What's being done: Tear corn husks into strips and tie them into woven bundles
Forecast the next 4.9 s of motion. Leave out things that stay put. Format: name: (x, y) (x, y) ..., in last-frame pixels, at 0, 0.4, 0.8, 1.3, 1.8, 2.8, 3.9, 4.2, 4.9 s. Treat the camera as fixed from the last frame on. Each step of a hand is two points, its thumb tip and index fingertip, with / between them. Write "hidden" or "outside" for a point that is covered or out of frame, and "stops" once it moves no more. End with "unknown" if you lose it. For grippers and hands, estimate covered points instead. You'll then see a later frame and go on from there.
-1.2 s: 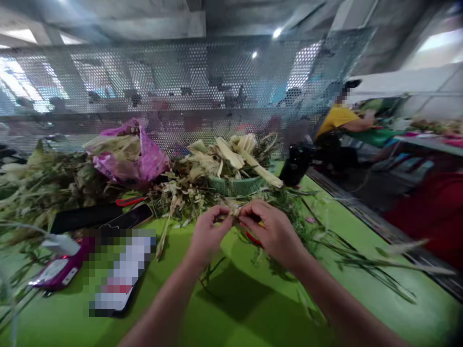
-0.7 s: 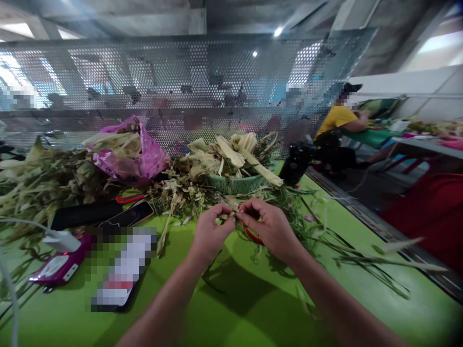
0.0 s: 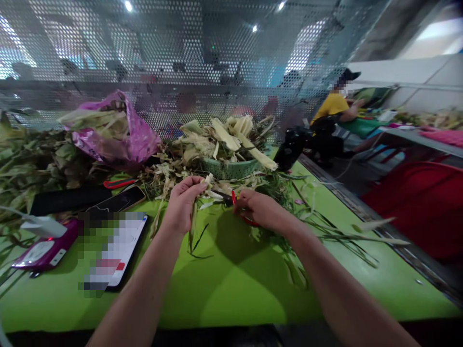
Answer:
small corn husk bundle: (203, 186) (202, 185) (199, 183) (207, 186) (226, 200) (232, 215) (209, 192) (211, 191) (199, 185)
red and yellow handled scissors: (239, 202) (245, 207) (242, 207) (246, 206) (244, 211) (252, 215) (237, 217) (237, 212) (239, 210)
left hand: (208, 184)/(205, 183) (206, 183)/(204, 181) (202, 181)/(199, 179) (210, 186)/(208, 183) (227, 202)/(226, 200) (233, 216)/(233, 210) (208, 193)/(206, 191) (213, 193)/(211, 191) (202, 184)/(199, 186)
right hand: (244, 212)/(236, 214) (248, 189)/(248, 187) (244, 211)/(233, 208) (250, 183)/(251, 183) (235, 189)/(237, 185) (235, 171)/(231, 170) (212, 194)/(204, 178) (216, 182)/(217, 187) (244, 161)/(244, 158)

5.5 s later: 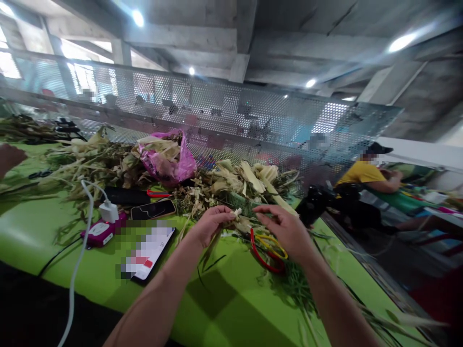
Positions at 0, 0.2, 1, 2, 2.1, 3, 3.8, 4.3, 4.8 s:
small corn husk bundle: (233, 216) (234, 218) (229, 210) (235, 217) (235, 216) (232, 211) (236, 216) (244, 223) (236, 214)
left hand: (238, 216)/(233, 216) (240, 217)/(236, 219) (230, 210)/(227, 212) (239, 215)/(235, 216) (240, 214)/(235, 215) (234, 210)/(230, 211) (238, 214)/(233, 216) (243, 221)/(241, 218) (236, 212)/(232, 211)
right hand: (258, 214)/(254, 211) (237, 211)/(240, 216) (239, 215)/(236, 213) (240, 211)/(242, 215) (240, 211)/(241, 215) (239, 212)/(237, 213) (244, 213)/(241, 216) stops

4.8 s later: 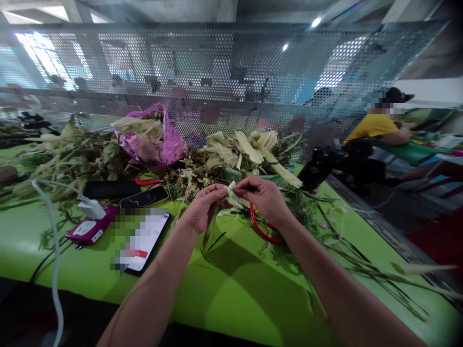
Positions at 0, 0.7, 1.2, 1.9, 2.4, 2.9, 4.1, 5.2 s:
small corn husk bundle: (229, 193) (240, 205) (232, 200) (225, 189) (229, 198) (228, 191) stops
left hand: (228, 191)/(225, 191) (240, 206)/(237, 204) (239, 202)/(234, 201) (227, 188)/(222, 189) (232, 201)/(231, 199) (230, 191)/(224, 190) stops
right hand: (235, 190)/(236, 192) (238, 189)/(239, 190) (237, 195)/(238, 197) (237, 194)/(232, 194) (235, 197)/(232, 201) (235, 194)/(234, 196) (237, 194)/(233, 194) (232, 195)/(232, 192)

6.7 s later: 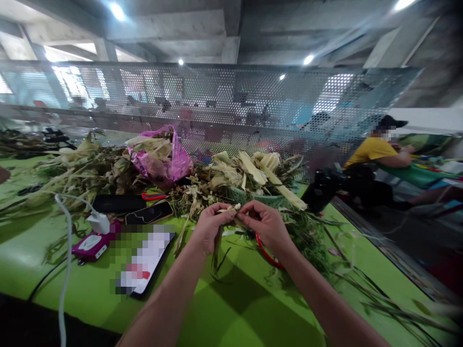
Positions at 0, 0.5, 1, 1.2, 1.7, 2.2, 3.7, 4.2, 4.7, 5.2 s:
small corn husk bundle: (233, 211) (232, 216) (241, 218) (241, 221) (240, 228) (246, 231) (246, 233) stops
red and yellow handled scissors: (265, 249) (286, 243) (266, 246) (265, 246) (266, 249) (272, 247) (271, 252) stops
left hand: (238, 212)/(232, 209) (232, 215)/(237, 212) (235, 222)/(245, 212) (230, 215)/(234, 218) (239, 212)/(238, 218) (248, 227)/(243, 224) (239, 229)/(240, 223) (236, 225)/(246, 223) stops
right hand: (237, 214)/(241, 216) (235, 212)/(235, 214) (246, 212)/(246, 214) (246, 214)/(246, 216) (240, 220)/(240, 223) (250, 221)/(249, 223) (248, 228)/(242, 220) (245, 228)/(243, 220) (245, 226)/(241, 222) (247, 227)/(244, 224)

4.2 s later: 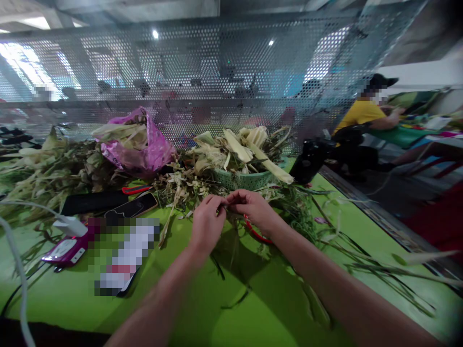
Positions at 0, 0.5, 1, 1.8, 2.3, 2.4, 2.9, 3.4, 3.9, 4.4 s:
small corn husk bundle: (230, 214) (228, 217) (228, 217) (230, 220) (229, 219) (229, 219) (226, 205) (223, 207) (217, 213) (223, 216)
left hand: (221, 208)/(230, 205) (219, 208)/(229, 206) (221, 206)/(230, 206) (218, 210)/(225, 209) (220, 211)/(224, 208) (221, 210)/(224, 208) (222, 198)/(219, 203) (214, 194)/(212, 200) (209, 189)/(207, 196) (220, 200)/(219, 203)
right hand: (229, 209)/(227, 202) (229, 207)/(226, 204) (231, 209)/(228, 206) (243, 211)/(240, 211) (230, 212)/(224, 206) (229, 212)/(228, 213) (233, 206)/(234, 208) (231, 203)/(234, 205) (226, 204)/(230, 210) (226, 207)/(230, 210)

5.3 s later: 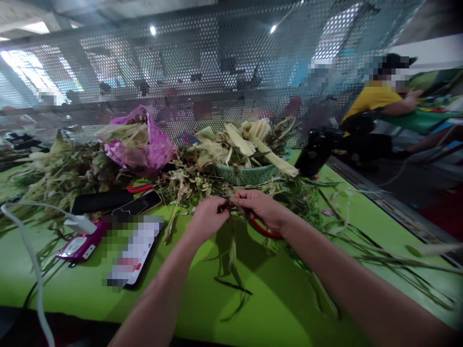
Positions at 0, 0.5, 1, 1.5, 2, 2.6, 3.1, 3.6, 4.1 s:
red and yellow handled scissors: (261, 226) (265, 224) (261, 219) (262, 225) (278, 212) (277, 212) (273, 218) (269, 221) (261, 225)
left hand: (225, 210)/(229, 214) (220, 208)/(219, 215) (225, 198)/(227, 205) (224, 199)/(226, 197) (229, 202)/(232, 200) (225, 205)/(220, 198) (226, 202)/(227, 203) (232, 208)/(226, 208) (226, 204)/(227, 203)
right hand: (230, 200)/(236, 206) (226, 212)/(232, 209) (249, 192)/(251, 191) (232, 198)/(228, 196) (229, 203)/(229, 204) (230, 202)/(231, 204) stops

